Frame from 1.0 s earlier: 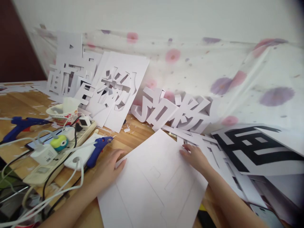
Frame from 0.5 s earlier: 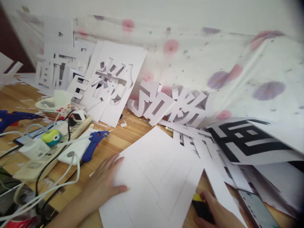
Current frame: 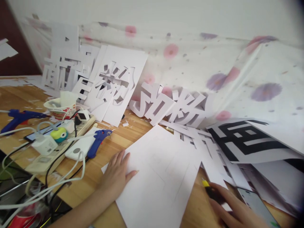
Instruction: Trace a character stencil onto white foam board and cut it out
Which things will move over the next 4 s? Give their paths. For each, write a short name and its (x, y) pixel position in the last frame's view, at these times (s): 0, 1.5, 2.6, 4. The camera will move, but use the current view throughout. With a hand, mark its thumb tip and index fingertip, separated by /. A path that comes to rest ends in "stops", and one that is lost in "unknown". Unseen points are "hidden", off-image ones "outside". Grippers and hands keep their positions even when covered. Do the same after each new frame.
white foam board with pencil tracing: (157, 177) (158, 170) (160, 171) (159, 175)
yellow and black utility knife: (215, 196) (124, 168) (120, 165) (146, 195)
left hand: (136, 170)/(129, 155) (123, 194)/(123, 169) (123, 215)/(121, 169) (125, 213)/(121, 172)
right hand: (205, 194)/(199, 184) (129, 174)/(123, 165) (132, 177)/(120, 161) (162, 215)/(138, 187)

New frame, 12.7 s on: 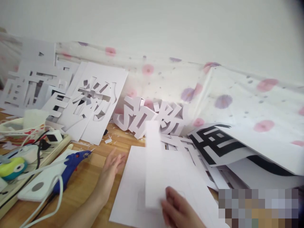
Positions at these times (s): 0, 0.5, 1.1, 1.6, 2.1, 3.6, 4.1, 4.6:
short white foam strip: (154, 166) (178, 148) (126, 171) (125, 171) (126, 165) (103, 150) (103, 148) (104, 147)
long white foam strip: (170, 141) (170, 141) (170, 141) (164, 138) hidden (118, 169) (122, 169) (123, 169)
left hand: (120, 154)/(117, 148) (125, 158)/(124, 156) (132, 162)/(135, 158) (128, 157)/(133, 158) (132, 167)/(135, 155) (121, 159)/(121, 146) (119, 157)/(116, 144) (120, 156)/(120, 145)
right hand: (158, 200)/(166, 210) (172, 156)/(176, 162) (154, 164)/(154, 165) (175, 147)/(177, 143) unknown

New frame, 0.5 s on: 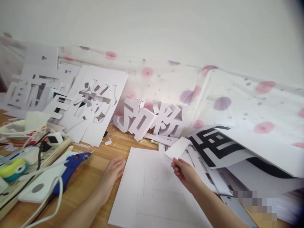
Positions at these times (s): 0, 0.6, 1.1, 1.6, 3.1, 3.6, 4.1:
short white foam strip: (178, 149) (125, 172) (124, 173) (125, 167) (103, 151) (103, 149) (104, 148)
long white foam strip: (161, 139) (161, 139) (164, 140) hidden (122, 172) stops
left hand: (124, 160)/(123, 158) (131, 164)/(134, 159) (128, 159)/(133, 160) (131, 169)/(134, 157) (120, 161)/(121, 148) (118, 158)/(116, 145) (119, 157)/(119, 147)
right hand: (171, 158)/(176, 164) (153, 166)/(153, 167) (175, 148)/(176, 144) unknown

